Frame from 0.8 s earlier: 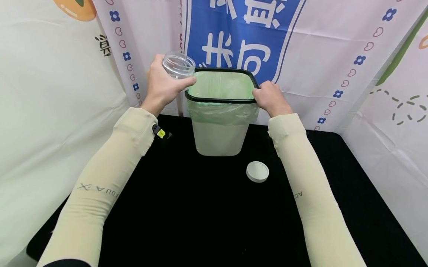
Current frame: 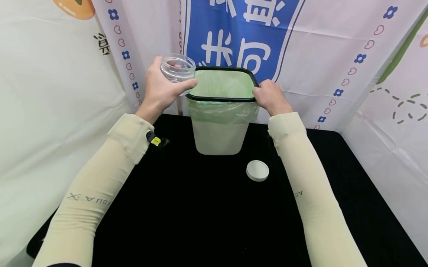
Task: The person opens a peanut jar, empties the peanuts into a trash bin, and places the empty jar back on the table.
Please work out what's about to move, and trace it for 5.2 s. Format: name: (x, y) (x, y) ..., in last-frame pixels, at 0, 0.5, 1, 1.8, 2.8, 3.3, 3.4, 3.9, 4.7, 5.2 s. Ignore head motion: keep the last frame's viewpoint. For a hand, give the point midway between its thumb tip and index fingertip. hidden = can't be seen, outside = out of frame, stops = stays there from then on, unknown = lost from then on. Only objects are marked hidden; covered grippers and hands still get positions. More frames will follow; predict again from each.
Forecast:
clear plastic jar: (178, 73) (180, 78) (185, 80) (191, 90) (194, 113) (196, 121) (196, 122) (200, 132) (206, 147) (209, 152)
left hand: (181, 71) (184, 74) (189, 76) (196, 86) (198, 111) (199, 119) (199, 119) (203, 129) (207, 144) (210, 150)

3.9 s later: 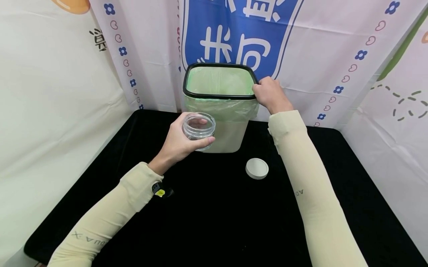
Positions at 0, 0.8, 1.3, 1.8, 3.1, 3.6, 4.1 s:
clear plastic jar: (199, 131) (205, 145) (208, 150) (210, 158) (210, 163) (209, 164) hidden
left hand: (202, 128) (206, 143) (209, 148) (211, 155) (209, 158) (209, 159) unknown

